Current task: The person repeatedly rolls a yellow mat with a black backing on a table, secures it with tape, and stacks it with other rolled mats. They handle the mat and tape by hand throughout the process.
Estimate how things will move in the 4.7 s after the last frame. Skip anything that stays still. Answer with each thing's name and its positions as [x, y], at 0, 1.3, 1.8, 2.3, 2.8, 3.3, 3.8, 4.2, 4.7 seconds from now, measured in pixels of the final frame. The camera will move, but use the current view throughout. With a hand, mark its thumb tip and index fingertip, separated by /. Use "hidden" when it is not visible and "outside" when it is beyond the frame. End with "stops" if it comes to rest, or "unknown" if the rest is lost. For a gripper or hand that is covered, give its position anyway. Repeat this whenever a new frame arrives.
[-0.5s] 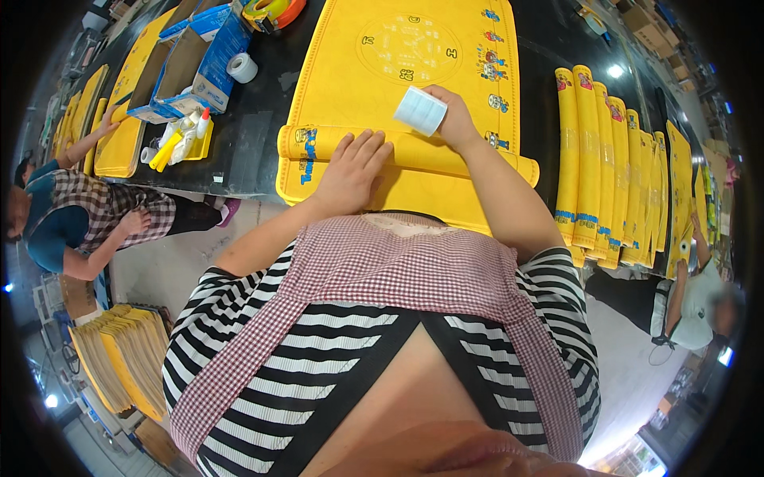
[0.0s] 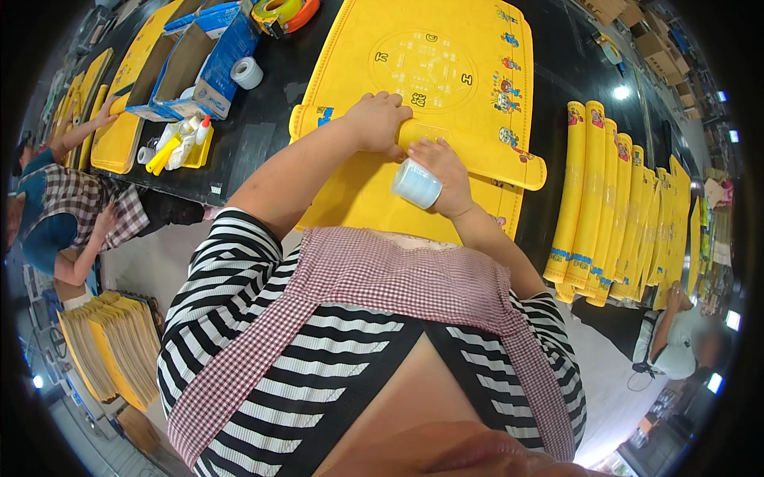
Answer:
yellow cartoon mat with black backing: [420, 95] [420, 95] [424, 60] [511, 137] [631, 203] [627, 214] stops
roll of clear tape: [417, 184] [442, 81] [423, 95] [516, 147] [614, 220] [531, 226] [542, 232] stops
yellow cartoon mat with black backing: [376, 200] [376, 200] [376, 200] [376, 200] [376, 200] [376, 200] [435, 106] [438, 121] [436, 119]
left hand: [396, 152]/[406, 118] [406, 125]/[414, 98] [413, 82]/[410, 55] [468, 190]/[478, 143] [347, 232]/[357, 219] [349, 237]/[357, 224] [347, 192]/[346, 190] [329, 212]/[336, 203] [277, 173]/[292, 180]
right hand: [410, 178]/[409, 152] [424, 91]/[433, 72] [418, 96]/[421, 75] [508, 136]/[505, 121] [624, 217]/[627, 210] [542, 229]/[538, 226] [502, 219]/[512, 216] [493, 227]/[514, 212] [492, 228]/[512, 216]

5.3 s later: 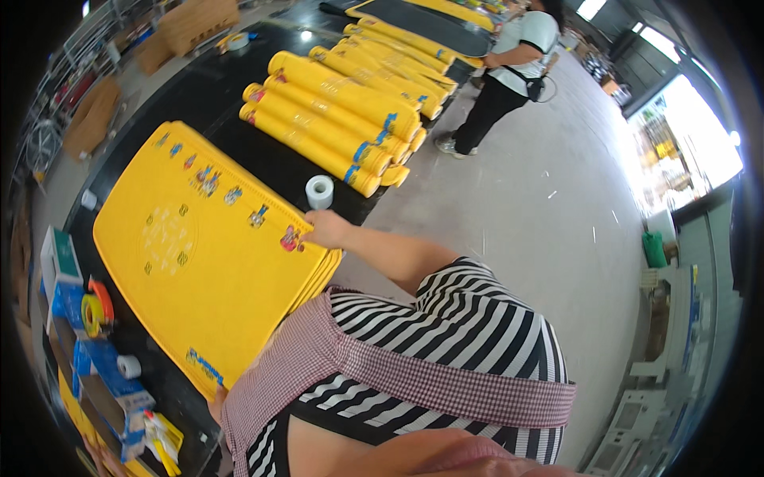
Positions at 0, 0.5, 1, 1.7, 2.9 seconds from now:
yellow cartoon mat with black backing: [203, 254] [206, 251] [201, 255] [197, 258] [111, 185]
right hand: [303, 239]/[309, 229] [305, 233]/[313, 228] [308, 227]/[316, 222] [309, 227]/[318, 221] [230, 19]/[225, 25]

